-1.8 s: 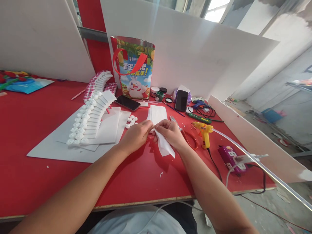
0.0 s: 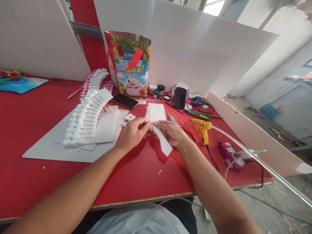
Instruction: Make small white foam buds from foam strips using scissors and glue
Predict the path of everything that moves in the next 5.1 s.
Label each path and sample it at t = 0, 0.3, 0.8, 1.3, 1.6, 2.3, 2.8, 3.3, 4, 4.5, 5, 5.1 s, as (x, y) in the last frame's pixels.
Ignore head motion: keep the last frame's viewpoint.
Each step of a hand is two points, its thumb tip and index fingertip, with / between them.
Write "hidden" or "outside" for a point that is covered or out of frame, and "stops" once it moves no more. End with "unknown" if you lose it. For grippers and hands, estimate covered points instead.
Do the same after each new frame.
white foam strip: (162, 140) (164, 138) (162, 138) (162, 140) (160, 140) (164, 137) (159, 139) (159, 139) (157, 139) (160, 134) (156, 137) (158, 135)

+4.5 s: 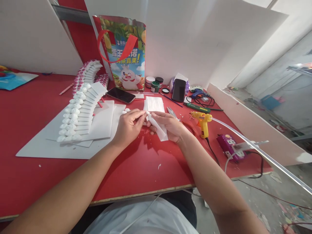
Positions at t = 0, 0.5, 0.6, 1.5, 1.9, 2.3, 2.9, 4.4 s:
white foam strip: (158, 128) (155, 132) (156, 130) (157, 132) (159, 125) (152, 119) (153, 122) (157, 125)
right hand: (149, 112)/(147, 117) (146, 114)/(151, 120) (144, 113)/(151, 119) (148, 117)/(152, 122) (153, 107)/(146, 117) (151, 118)/(152, 124) (151, 114)/(152, 120) (155, 109)/(145, 113)

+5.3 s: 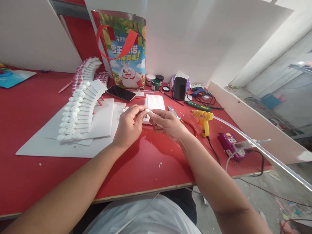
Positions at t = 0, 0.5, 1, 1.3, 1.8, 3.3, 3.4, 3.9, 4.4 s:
white foam strip: (150, 114) (150, 113) (151, 114) (151, 114) (155, 118) (158, 120) (156, 118) (151, 111) (152, 114)
left hand: (146, 111)/(150, 111) (147, 113)/(153, 110) (151, 114)/(155, 114) (149, 114)/(153, 116) (150, 113)/(152, 114) (152, 112)/(153, 113) (153, 112)/(152, 112) (151, 112)/(153, 110) (154, 114)/(155, 113)
right hand: (148, 112)/(148, 118) (150, 114)/(153, 125) (152, 115)/(155, 124) (150, 114)/(155, 125) (150, 110)/(151, 119) (153, 108)/(151, 115) (151, 110)/(152, 117) (152, 114)/(155, 123) (153, 115)/(154, 120)

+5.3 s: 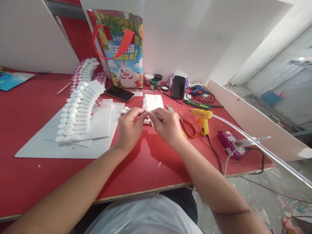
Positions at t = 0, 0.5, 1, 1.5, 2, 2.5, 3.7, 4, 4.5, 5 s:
white foam strip: (149, 110) (150, 114) (154, 117) (148, 111) (148, 109) (152, 120) (152, 115) (149, 112) (147, 111) (180, 98)
left hand: (148, 112)/(150, 112) (152, 113)/(152, 113) (151, 111)/(152, 111) (152, 110)/(151, 111) (148, 110)/(152, 106) (151, 114)/(157, 116) (150, 112)/(150, 110) (149, 110)/(148, 105) (147, 110)/(147, 108) (146, 106)/(142, 101)
right hand: (149, 113)/(150, 120) (150, 115)/(151, 122) (155, 105)/(147, 110) (147, 112)/(151, 121) (149, 111)/(149, 120) (154, 119)/(146, 116) (156, 115)/(156, 118) (152, 114)/(152, 119) (152, 115)/(153, 121) (182, 101)/(180, 99)

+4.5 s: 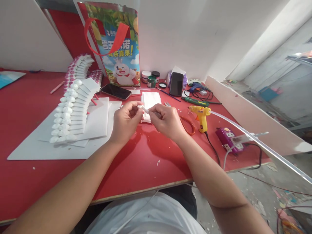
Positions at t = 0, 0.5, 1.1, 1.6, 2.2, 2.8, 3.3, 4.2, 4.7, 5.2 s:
white foam strip: (144, 109) (178, 94) (185, 105) stops
white foam strip: hidden (152, 105) (152, 105) (152, 105) (152, 105) (152, 107) (150, 112) (152, 122) (155, 121) (152, 125)
left hand: (145, 107)/(144, 105) (143, 104)/(138, 99) (145, 110)/(145, 111) (143, 110)/(143, 109) (141, 108)/(142, 108) (141, 108)/(141, 107) (142, 106)/(132, 93) (146, 111)/(143, 112) (137, 112)/(141, 110) (137, 101)/(142, 113)
right hand: (150, 112)/(151, 119) (180, 98)/(178, 96) (152, 114)/(154, 112) (158, 109)/(156, 112) (155, 113)/(154, 119) (159, 112)/(160, 116) (166, 96)/(171, 102) (147, 116)/(149, 111) (156, 112)/(150, 110) (156, 116)/(150, 118)

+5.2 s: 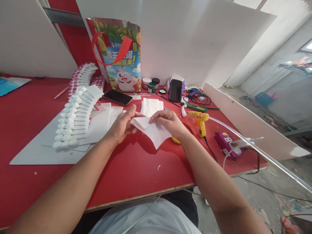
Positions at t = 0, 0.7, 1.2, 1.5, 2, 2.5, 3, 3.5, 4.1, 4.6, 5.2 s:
white foam strip: (153, 130) (158, 127) (161, 138) (166, 136) (169, 137) (155, 127) (161, 127) (167, 134) (147, 124) (150, 123) (152, 120)
left hand: (139, 107)/(143, 118) (143, 120)/(145, 117) (144, 126)/(149, 127) (143, 124)/(153, 114) (141, 123)/(156, 121) (144, 125)/(143, 131) (151, 122)/(151, 118) (147, 123)/(148, 130) (144, 120)/(140, 128) (143, 124)/(152, 119) (150, 121)/(155, 115)
right hand: (157, 122)/(151, 123) (156, 125)/(159, 120) (143, 131)/(142, 130) (147, 128)/(150, 130) (151, 129)/(152, 131) (148, 128)/(152, 132) (152, 122)/(154, 127) (151, 123)/(153, 128) (148, 126)/(148, 128) (151, 121)/(155, 129) (152, 117)/(156, 127)

